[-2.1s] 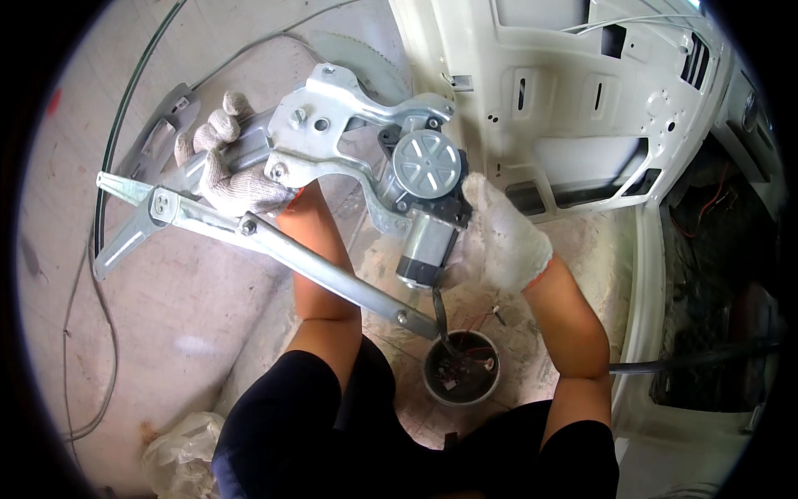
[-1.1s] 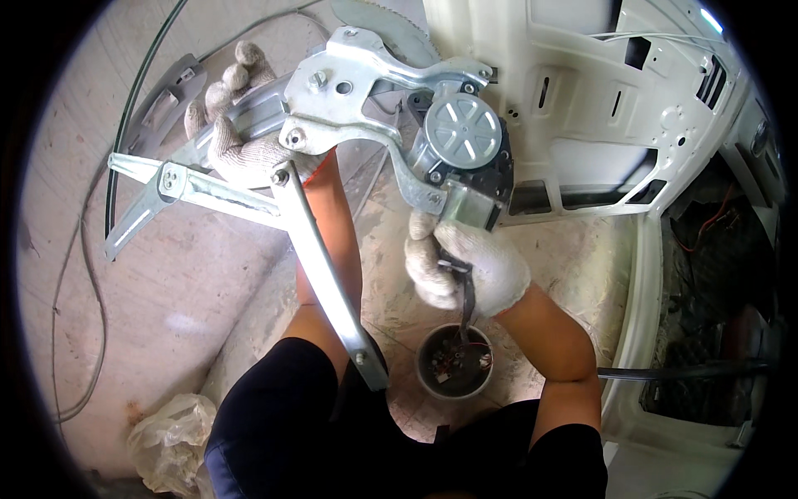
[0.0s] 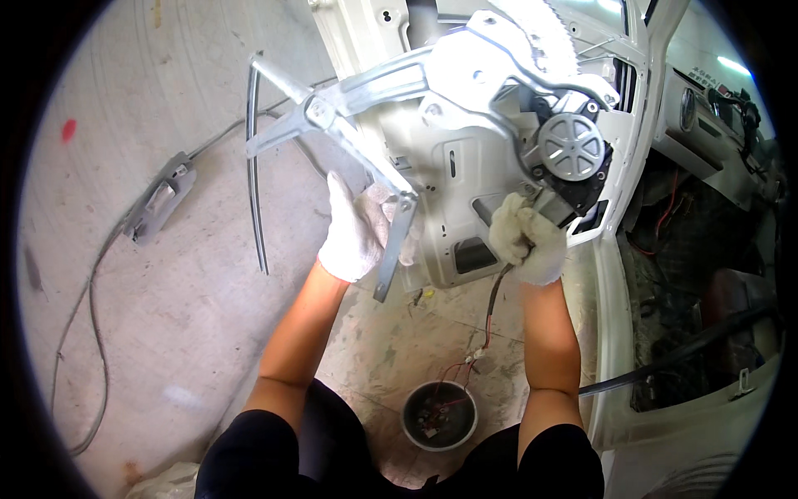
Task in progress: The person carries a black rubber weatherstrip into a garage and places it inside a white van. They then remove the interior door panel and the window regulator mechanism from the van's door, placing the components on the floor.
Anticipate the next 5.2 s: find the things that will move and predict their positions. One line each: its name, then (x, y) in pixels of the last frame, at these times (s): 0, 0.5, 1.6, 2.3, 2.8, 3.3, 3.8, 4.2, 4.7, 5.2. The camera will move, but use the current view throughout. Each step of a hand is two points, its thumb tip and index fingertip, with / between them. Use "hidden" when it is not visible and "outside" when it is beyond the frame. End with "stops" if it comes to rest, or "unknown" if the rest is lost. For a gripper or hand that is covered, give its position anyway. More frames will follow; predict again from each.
metal window regulator with motor: (411, 77) (545, 30) (622, 120) (566, 131) (552, 133) (529, 139) (512, 149) (512, 154) (511, 150) (516, 144)
left hand: (375, 176)/(421, 190) (456, 167)/(442, 144) (538, 138)/(523, 126) (484, 177)/(477, 169) (469, 182)/(460, 170) (443, 206)/(432, 189) (413, 196)/(404, 182) (409, 201)/(399, 181) (413, 201)/(401, 187) (418, 206)/(404, 193)
right hand: (527, 207)/(518, 232) (611, 195)/(597, 208) (625, 231)/(614, 235) (593, 224)/(578, 215) (582, 215)/(563, 208) (565, 214)/(548, 213) (548, 215)/(533, 221) (559, 218)/(544, 223) (565, 218)/(550, 222) (562, 213)/(548, 215)

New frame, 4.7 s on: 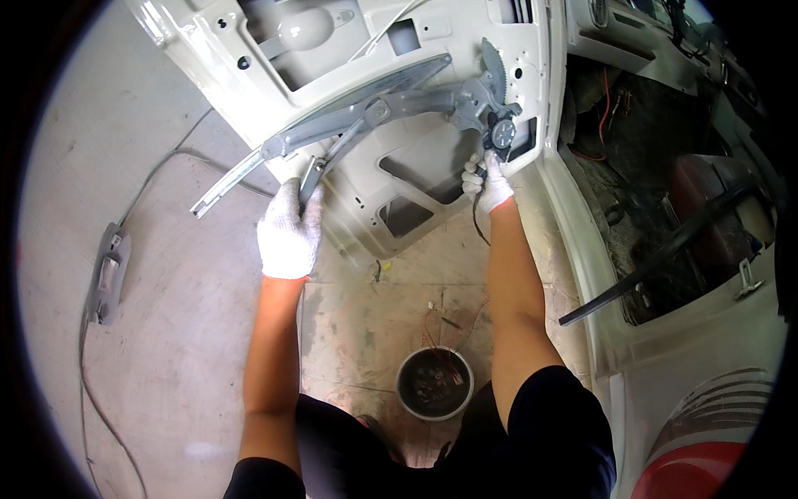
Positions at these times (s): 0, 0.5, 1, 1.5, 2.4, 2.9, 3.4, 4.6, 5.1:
metal window regulator with motor: (408, 102) (411, 95) (414, 99) (410, 102) (400, 117) (405, 110) (408, 104) (379, 75) (387, 75)
left hand: (316, 191)/(301, 181) (322, 194)/(306, 186) (320, 196)/(303, 191) (322, 196)/(306, 181) (318, 199)/(303, 186) (326, 198)/(312, 186) (331, 197)/(314, 184) (285, 188)/(268, 182) (293, 186)/(277, 183)
right hand: (492, 151)/(478, 161) (487, 147)/(473, 154) (492, 150)/(478, 153) (492, 150)/(478, 152) (490, 150)/(479, 155) (489, 147)/(478, 154) (491, 144)/(476, 146) (485, 116)/(469, 123) (491, 118)/(475, 124)

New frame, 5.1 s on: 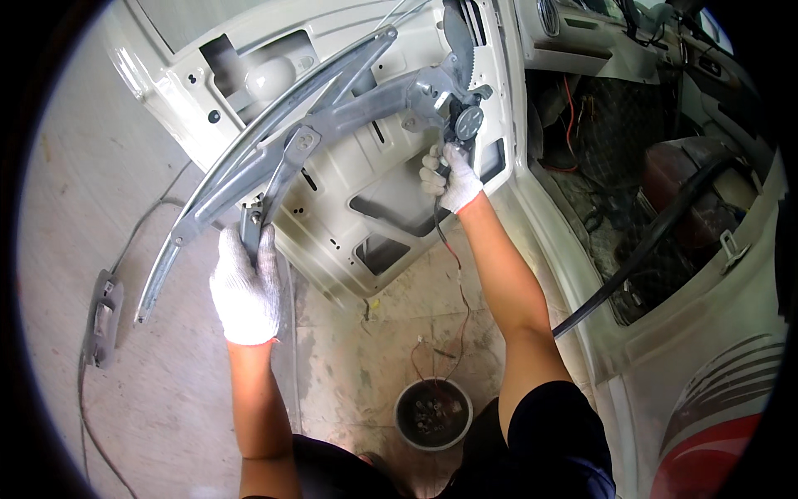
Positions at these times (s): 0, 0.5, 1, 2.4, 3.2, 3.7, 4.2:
metal window regulator with motor: (345, 119) (348, 122) (304, 118) (308, 380) (314, 376) stops
left hand: (265, 234)/(251, 233) (272, 238)/(259, 228) (246, 233)/(229, 237) (319, 435)/(312, 431) (316, 432)/(307, 428) (307, 406)/(293, 400) (389, 244)/(393, 200)
right hand: (452, 147)/(438, 155) (446, 153)/(434, 162) (439, 141)/(426, 153) (355, 353)/(363, 357) (381, 358)/(384, 347) (427, 359)/(424, 360) (492, 268)/(508, 242)

